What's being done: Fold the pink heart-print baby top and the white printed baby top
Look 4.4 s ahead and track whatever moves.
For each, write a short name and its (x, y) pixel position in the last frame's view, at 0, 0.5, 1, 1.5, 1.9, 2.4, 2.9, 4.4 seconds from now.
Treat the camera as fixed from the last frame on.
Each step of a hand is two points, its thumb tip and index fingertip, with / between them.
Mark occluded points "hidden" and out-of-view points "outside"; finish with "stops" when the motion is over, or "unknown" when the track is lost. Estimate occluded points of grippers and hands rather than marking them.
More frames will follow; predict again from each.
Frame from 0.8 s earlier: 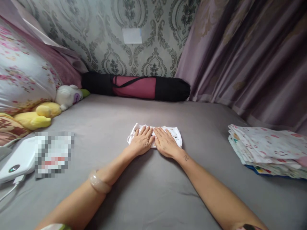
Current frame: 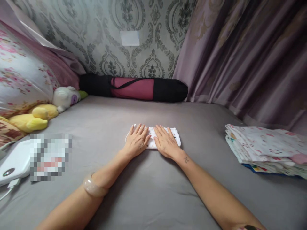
left hand: (150, 136)/(148, 129) (147, 135)/(144, 128) (144, 133)/(139, 127) (126, 118)/(133, 119) (118, 118)/(128, 119) (119, 118)/(129, 120) (119, 118)/(129, 120) (137, 129)/(137, 124)
right hand: (155, 138)/(154, 129) (159, 137)/(161, 128) (166, 134)/(170, 127) (165, 133)/(168, 125) (163, 137)/(162, 128) (151, 139)/(149, 130) (143, 136)/(143, 128) (162, 131)/(163, 126)

